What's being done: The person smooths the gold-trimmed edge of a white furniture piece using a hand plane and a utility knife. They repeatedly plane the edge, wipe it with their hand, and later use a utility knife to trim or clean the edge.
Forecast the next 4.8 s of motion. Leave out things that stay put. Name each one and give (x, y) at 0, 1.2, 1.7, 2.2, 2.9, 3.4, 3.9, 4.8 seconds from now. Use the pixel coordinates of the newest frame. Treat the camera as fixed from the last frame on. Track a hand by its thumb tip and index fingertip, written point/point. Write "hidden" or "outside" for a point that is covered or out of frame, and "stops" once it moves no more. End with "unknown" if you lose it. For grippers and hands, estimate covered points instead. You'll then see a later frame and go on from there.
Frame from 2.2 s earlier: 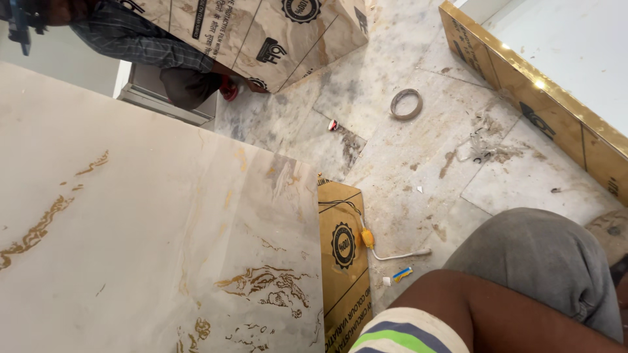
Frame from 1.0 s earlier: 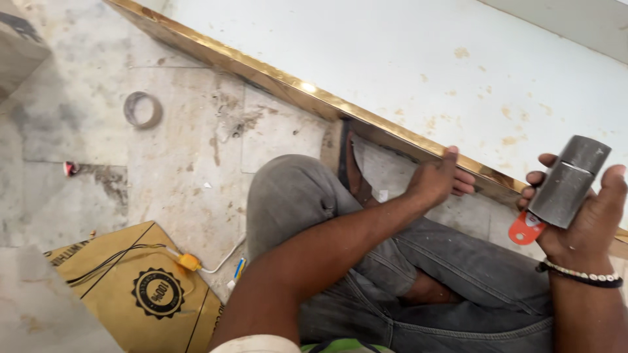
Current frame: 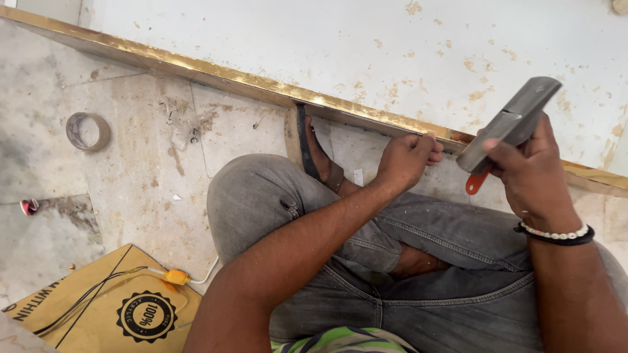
small metal hand plane with red cap and orange blade: (508, 129) (461, 145) (438, 139) (388, 123) (599, 140) outside (605, 154) (600, 157)
left hand: (431, 137)/(437, 152) (436, 161)/(447, 123) (414, 156)/(424, 114) (377, 140)/(378, 89) (411, 133)/(403, 107) (424, 130)/(407, 123) (432, 143)/(426, 120) (445, 178)/(444, 191)
right hand: (490, 141)/(508, 110) (457, 169)/(467, 126) (431, 162)/(448, 122) (377, 144)/(393, 108) (605, 149)/(592, 131) outside/(618, 152) outside/(596, 144) outside/(598, 143)

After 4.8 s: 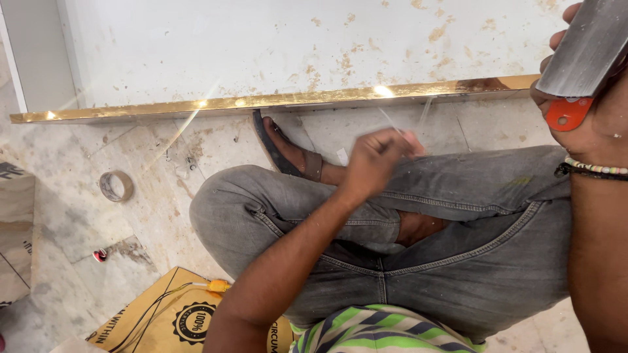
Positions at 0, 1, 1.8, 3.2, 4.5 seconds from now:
small metal hand plane with red cap and orange blade: (585, 57) (548, 41) (383, 123) (349, 159) (351, 158)
left hand: (408, 137)/(414, 150) (228, 210)/(252, 233) (366, 138)/(378, 123) (333, 128)/(355, 137) (337, 129)/(356, 137)
right hand: (627, 33)/(578, 42) (607, 27)/(536, 25) (378, 160)/(385, 123) outside (577, 81)/(533, 105)

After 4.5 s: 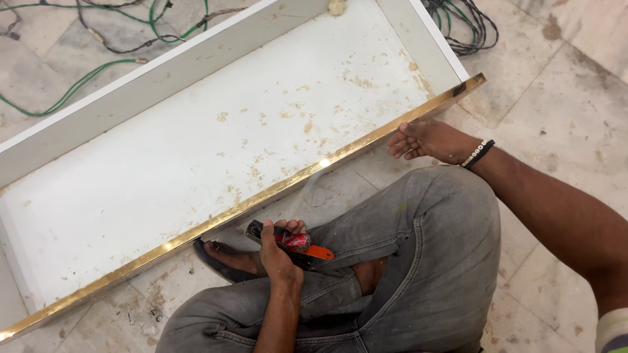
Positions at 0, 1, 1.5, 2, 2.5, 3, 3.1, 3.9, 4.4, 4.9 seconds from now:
right hand: (402, 121)/(392, 144) (405, 124)/(404, 133) (393, 126)/(390, 142) (425, 118)/(415, 129) (406, 120)/(403, 132) (407, 124)/(408, 132) (412, 124)/(413, 131) (411, 118)/(406, 131) (455, 105)/(446, 108) (421, 118)/(421, 109)

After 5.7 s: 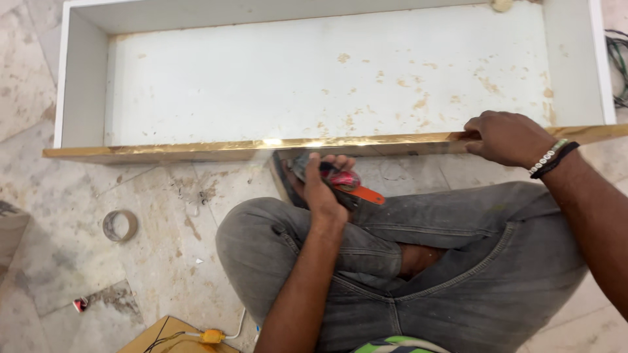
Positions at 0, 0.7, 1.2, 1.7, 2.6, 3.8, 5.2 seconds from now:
small metal hand plane with red cap and orange blade: (337, 180) (353, 184) (394, 153) (407, 152) (384, 154) (305, 151) (83, 128)
left hand: (316, 155)/(328, 159) (342, 168)/(355, 161) (373, 142)/(350, 126) (392, 170)/(384, 140) (367, 160)/(366, 147) (201, 116)/(172, 113) (180, 176)/(170, 176)
right hand: (463, 149)/(468, 136) (362, 220)/(351, 171) (404, 172)/(393, 135) (416, 171)/(408, 136) (382, 169)/(386, 143) (317, 167)/(299, 137) (72, 143)/(72, 119)

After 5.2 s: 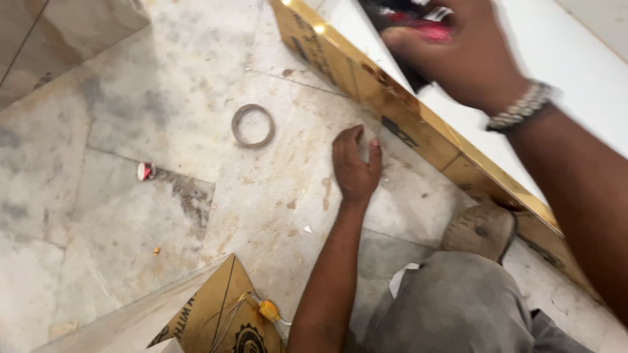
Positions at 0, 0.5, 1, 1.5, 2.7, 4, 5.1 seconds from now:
small metal hand plane with red cap and orange blade: (410, 29) outside outside hidden (625, 313) outside outside
left hand: (374, 139)/(359, 127) (322, 136)/(328, 133) (608, 276)/(579, 249) (589, 273)/(565, 241) (585, 314)/(601, 272) (551, 325)/(605, 266) outside
right hand: (382, 40)/(400, 0) outside outside unknown

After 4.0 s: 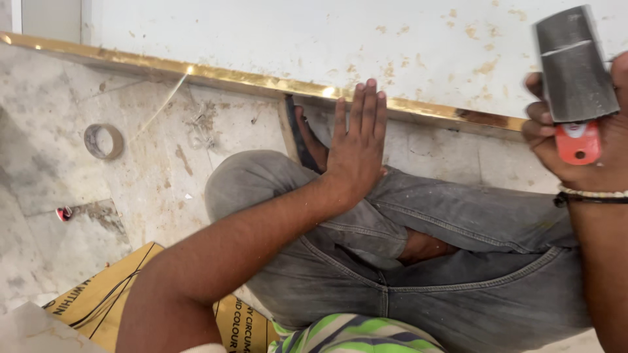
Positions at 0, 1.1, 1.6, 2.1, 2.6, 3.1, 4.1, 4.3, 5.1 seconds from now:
small metal hand plane with red cap and orange blade: (574, 78) (454, 137) (467, 126) (470, 133) (464, 130) (438, 125) (403, 111) (395, 108) (477, 129)
left hand: (384, 172)/(377, 96) (429, 153)/(436, 120) (442, 141)/(451, 109) (445, 149)/(453, 113) (441, 149)/(448, 109) (416, 139)/(424, 99) (379, 125)/(392, 76) (374, 123)/(383, 77) (451, 139)/(468, 97)
right hand: (623, 79)/(545, 84) (462, 159)/(456, 120) (467, 148)/(475, 108) (459, 152)/(479, 115) (454, 152)/(473, 118) (430, 145)/(451, 113) (394, 131)/(414, 97) (386, 130)/(405, 94) (460, 148)/(489, 118)

